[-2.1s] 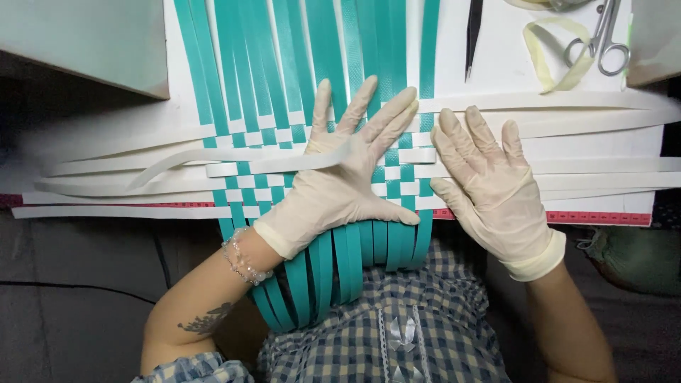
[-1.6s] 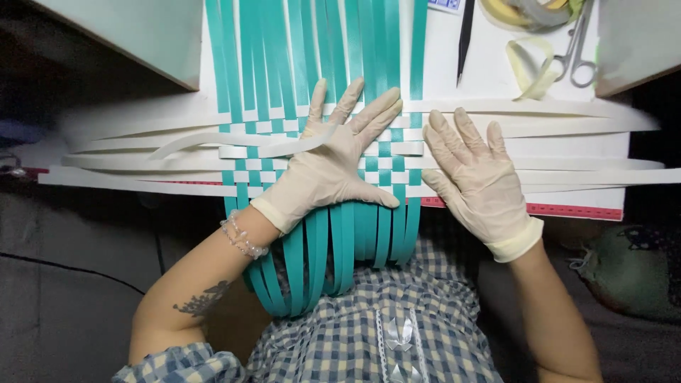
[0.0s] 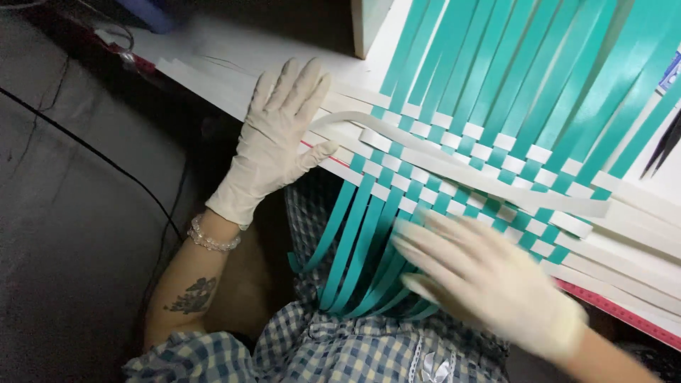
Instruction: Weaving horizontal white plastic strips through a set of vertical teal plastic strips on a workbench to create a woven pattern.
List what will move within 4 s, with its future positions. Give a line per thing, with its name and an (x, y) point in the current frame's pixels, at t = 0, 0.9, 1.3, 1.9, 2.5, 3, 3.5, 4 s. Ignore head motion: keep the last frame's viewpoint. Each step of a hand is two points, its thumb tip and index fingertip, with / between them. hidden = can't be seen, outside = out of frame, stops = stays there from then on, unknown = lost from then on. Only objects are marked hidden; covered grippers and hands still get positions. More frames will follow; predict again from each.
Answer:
teal and white woven plastic strips: (468, 183) (468, 183) (468, 183) (472, 173) (478, 175) stops
left hand: (339, 147)/(329, 75) (333, 137)/(322, 69) stops
right hand: (423, 289)/(407, 243) (332, 189)/(363, 84) (325, 186)/(363, 73) (354, 196)/(394, 85) (367, 193)/(402, 93) (379, 191)/(410, 100) (389, 207)/(423, 101) (410, 210)/(444, 117)

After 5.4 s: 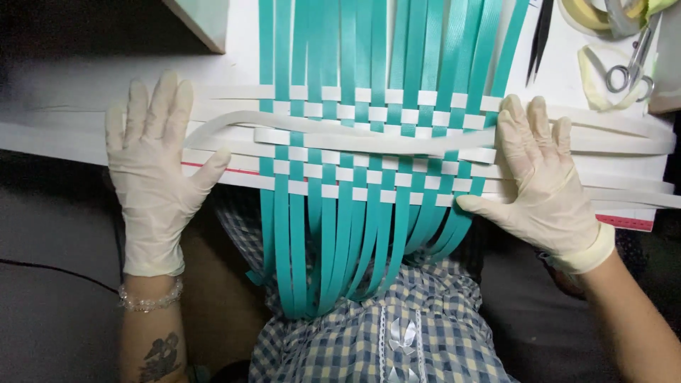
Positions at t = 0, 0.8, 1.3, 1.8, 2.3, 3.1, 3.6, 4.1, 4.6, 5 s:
left hand: (229, 154)/(187, 84) (231, 150)/(192, 87) (230, 154)/(189, 88) (230, 152)/(188, 87) (231, 152)/(189, 86) (236, 153)/(190, 89) (259, 205)/(259, 150) (466, 182)/(469, 81) (458, 195)/(467, 77) (458, 193)/(469, 78)
right hand: (459, 209)/(499, 115) (429, 191)/(444, 110) (455, 203)/(455, 108) (435, 206)/(451, 108) (438, 214)/(450, 110) (483, 233)/(508, 222) (459, 228)/(447, 225) (432, 213)/(430, 215) (450, 217)/(445, 226) (456, 217)/(435, 225)

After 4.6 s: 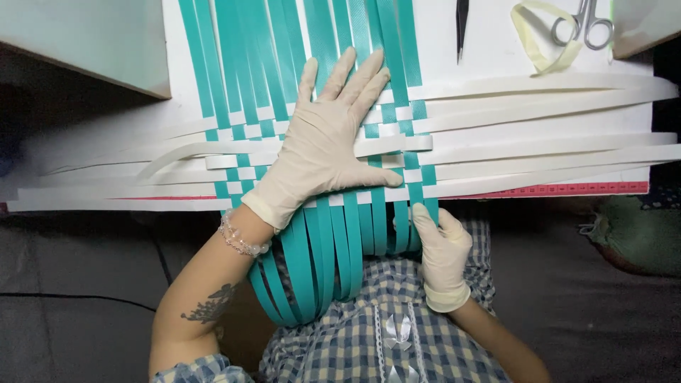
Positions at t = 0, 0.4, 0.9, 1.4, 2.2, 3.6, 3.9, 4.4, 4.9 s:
left hand: (404, 189)/(388, 71) (406, 187)/(392, 71) (401, 173)/(384, 56) (385, 166)/(376, 77) (367, 168)/(344, 86) (386, 165)/(343, 62) (397, 175)/(347, 57) (383, 200)/(360, 54) (357, 184)/(338, 63)
right hand: (416, 210)/(412, 220) (415, 210)/(398, 220) (391, 217)/(389, 221) (381, 220)/(388, 204) (367, 224)/(380, 194) (372, 226)/(378, 206) (372, 227)/(380, 199) (372, 226)/(379, 207) (378, 231)/(379, 213)

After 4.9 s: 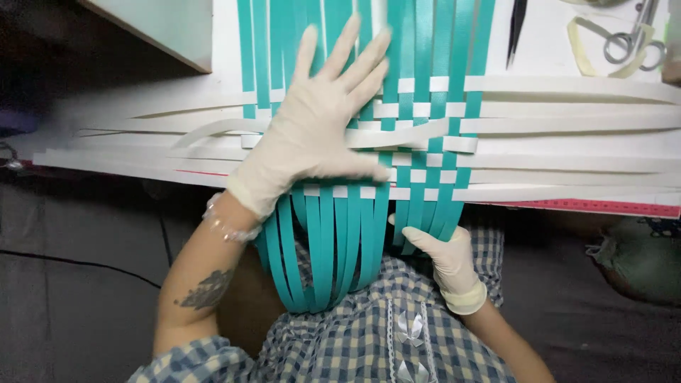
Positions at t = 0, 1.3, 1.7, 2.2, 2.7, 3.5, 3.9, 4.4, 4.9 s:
left hand: (397, 182)/(393, 59) (381, 189)/(383, 67) (369, 214)/(373, 86) (379, 213)/(379, 84) (384, 206)/(372, 80) (396, 202)/(381, 89) (393, 200)/(382, 89) (385, 208)/(383, 89) (389, 206)/(385, 88)
right hand: (404, 230)/(405, 212) (412, 265)/(405, 261) (452, 242)/(477, 228) (377, 233)/(401, 189) (379, 227)/(393, 208) (384, 225)/(407, 190) (368, 229)/(397, 186) (380, 227)/(408, 184) (449, 234)/(462, 213)

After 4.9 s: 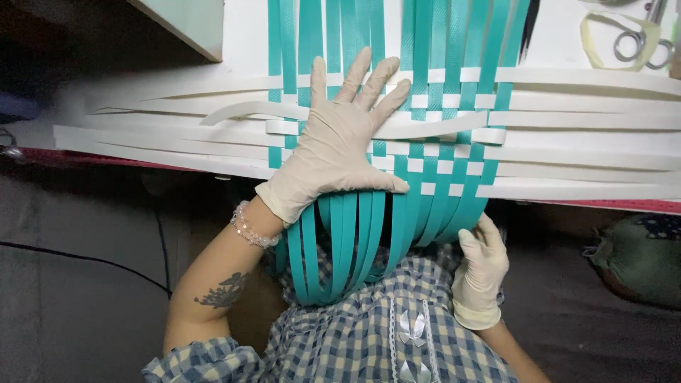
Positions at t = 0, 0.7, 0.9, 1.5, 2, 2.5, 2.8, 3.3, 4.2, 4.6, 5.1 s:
left hand: (410, 198)/(409, 81) (407, 190)/(406, 79) (407, 185)/(406, 80) (413, 179)/(408, 75) (359, 98)/(371, 53) (374, 113)/(383, 75) (377, 112)/(398, 73) (384, 114)/(401, 70) (360, 104)/(363, 65) (356, 98)/(368, 62) (365, 107)/(379, 61)
right hand: (461, 230)/(472, 209) (458, 206)/(452, 197) (475, 201)/(470, 195) (466, 205)/(487, 172) (385, 248)/(375, 232) (376, 238)/(373, 247) (382, 236)/(383, 247) (382, 241)/(388, 245) (352, 227)/(380, 201) (364, 223)/(368, 228) (374, 220)/(377, 227)

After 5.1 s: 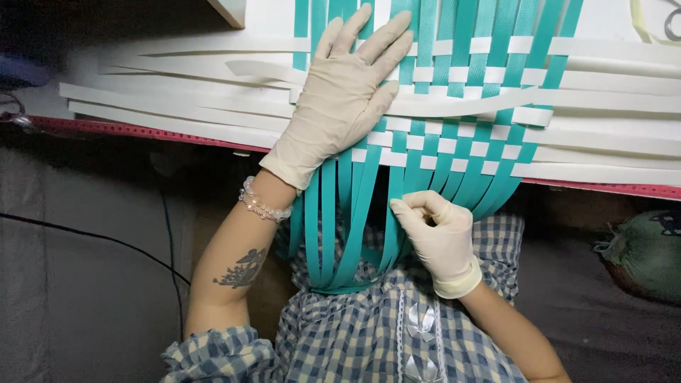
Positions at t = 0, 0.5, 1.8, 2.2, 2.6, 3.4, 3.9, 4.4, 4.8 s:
left hand: (396, 84)/(414, 34) (397, 88)/(414, 36) (368, 62)/(395, 35) (381, 67)/(399, 34) (396, 85)/(402, 34) (352, 66)/(372, 27) (381, 68)/(394, 35) (406, 86)/(402, 29) (399, 74)/(389, 9)
right hand: (398, 204)/(401, 212) (397, 204)/(400, 213) (372, 203)/(386, 188) (376, 198)/(378, 204) (384, 195)/(391, 210) (355, 195)/(371, 191) (364, 190)/(372, 198) (374, 188)/(396, 214) (351, 206)/(362, 183)

